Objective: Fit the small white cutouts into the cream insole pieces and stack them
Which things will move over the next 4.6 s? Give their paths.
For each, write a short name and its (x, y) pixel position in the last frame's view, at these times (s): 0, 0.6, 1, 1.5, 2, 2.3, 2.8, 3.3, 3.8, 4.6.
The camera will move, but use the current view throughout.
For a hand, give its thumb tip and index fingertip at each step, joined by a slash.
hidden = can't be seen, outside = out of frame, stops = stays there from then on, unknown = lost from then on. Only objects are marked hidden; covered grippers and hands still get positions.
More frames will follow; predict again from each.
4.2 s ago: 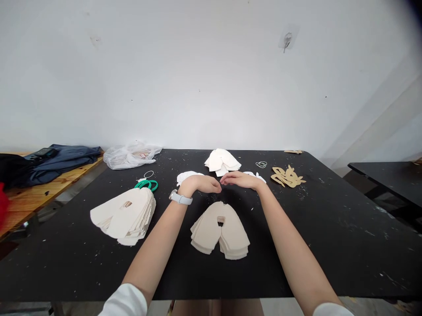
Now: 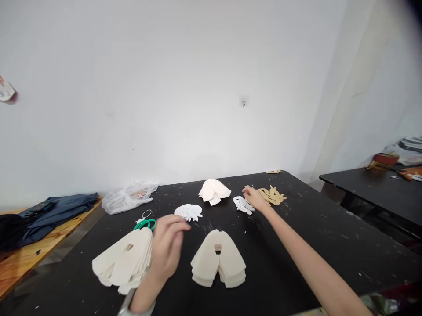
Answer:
small white horseshoe cutout: hidden (235, 197) (218, 223) (215, 226) (215, 221) (216, 221) (212, 223) stops
left hand: (192, 228)/(197, 225) (197, 222)/(201, 228) (209, 220)/(212, 222) (215, 233)/(216, 233) (214, 234)/(216, 232) (213, 236)/(218, 231) (215, 236)/(216, 235) (214, 234)/(220, 231) (213, 233)/(217, 233) (212, 233)/(211, 231)
right hand: (242, 192)/(243, 188) (236, 191)/(237, 192) (222, 214)/(219, 218) (217, 227)/(213, 221) (214, 230)/(213, 233) (215, 231)/(216, 232) (213, 232)/(212, 235) (215, 228)/(214, 232) (214, 233)/(213, 233) (217, 230)/(215, 232)

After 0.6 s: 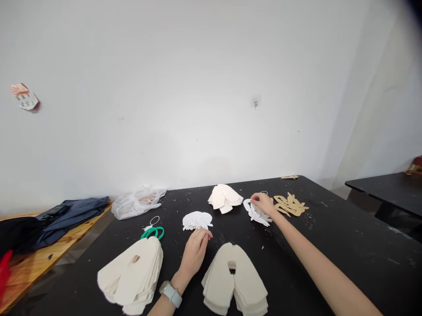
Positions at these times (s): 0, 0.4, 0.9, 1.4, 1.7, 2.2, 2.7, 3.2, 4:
small white horseshoe cutout: (249, 205) (233, 237) (230, 241) (229, 234) (231, 234) (227, 236) (228, 236) (225, 236) (224, 235)
left hand: (208, 234)/(213, 240) (223, 232)/(226, 234) (231, 249)/(231, 248) (228, 249)/(231, 248) (228, 252)/(233, 246) (230, 252)/(231, 251) (229, 251)/(235, 247) (228, 249)/(232, 249) (227, 248)/(225, 245)
right hand: (250, 198)/(251, 200) (237, 226)/(234, 230) (232, 242)/(228, 235) (229, 245)/(227, 249) (230, 247)/(231, 248) (228, 248)/(227, 252) (231, 244)/(229, 248) (229, 250)/(228, 250) (232, 245)/(230, 248)

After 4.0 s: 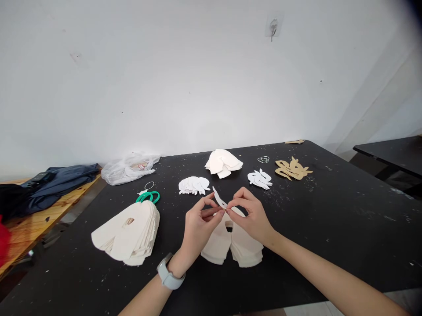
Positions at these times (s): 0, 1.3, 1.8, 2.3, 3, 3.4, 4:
small white horseshoe cutout: (220, 199) (242, 191) (236, 190) (238, 212) (244, 266) (254, 262) (235, 234)
tan backing paper: hidden (218, 199) (236, 166) (321, 184) stops
left hand: (223, 212)/(221, 209) (212, 201)/(216, 205) (240, 171)/(238, 174) (303, 171)/(298, 169) (236, 232)/(238, 238) (250, 267)/(245, 276) (223, 237)/(223, 244)
right hand: (229, 209)/(227, 212) (251, 186)/(259, 194) (240, 186)/(242, 190) (232, 195)/(230, 193) (244, 236)/(239, 240) (251, 230)/(247, 237) (249, 213)/(243, 212)

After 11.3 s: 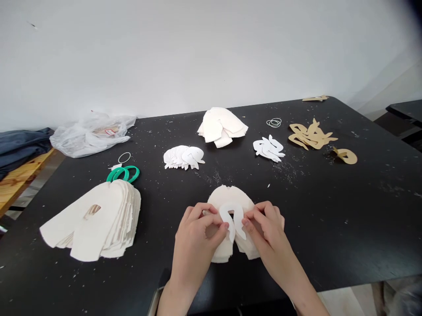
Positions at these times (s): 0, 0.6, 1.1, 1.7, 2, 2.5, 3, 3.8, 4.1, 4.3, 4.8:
small white horseshoe cutout: (232, 219) (232, 220) (232, 219) (232, 219) (232, 220) (217, 220) (198, 226) (196, 247) (252, 257) (277, 241) (262, 245)
single cream insole piece: (232, 219) (232, 219) (232, 219) (232, 219) (233, 222) (217, 224) (198, 232) (196, 252) (251, 253) (277, 240) (264, 244)
stack of cream insole pieces: (232, 226) (232, 226) (232, 226) (232, 226) (233, 229) (217, 230) (198, 238) (189, 249) stops
left hand: (222, 223)/(226, 231) (222, 223)/(225, 232) (223, 224)/(221, 235) (226, 226)/(219, 236) (221, 219)/(212, 225) (198, 212)/(197, 198) (179, 212)/(177, 208) (166, 224)/(168, 220) (209, 224)/(211, 207) (236, 229)/(242, 207) (241, 268)/(253, 260)
right hand: (245, 220)/(243, 228) (245, 220)/(243, 227) (244, 221)/(244, 228) (243, 220)/(247, 229) (252, 216)/(252, 220) (238, 214)/(233, 203) (217, 209)/(215, 213) (219, 223)/(217, 225) (270, 220)/(260, 227) (285, 212)/(281, 223) (291, 231)/(283, 216)

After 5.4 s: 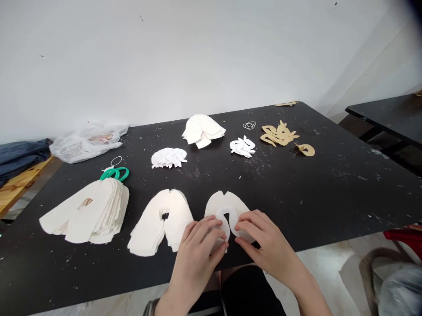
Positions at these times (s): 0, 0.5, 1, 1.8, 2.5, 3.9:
single cream insole piece: (227, 219) (227, 218) (227, 219) (230, 222) (231, 225) (246, 229)
left hand: (220, 239)/(224, 241) (222, 238)/(229, 239) (223, 241)/(235, 238) (225, 243)/(231, 240) (222, 265)/(237, 250) (230, 228)/(234, 210)
right hand: (241, 235)/(237, 235) (243, 234)/(239, 240) (245, 236)/(242, 241) (250, 253)/(246, 256) (251, 263)/(238, 242) (274, 230)/(258, 217)

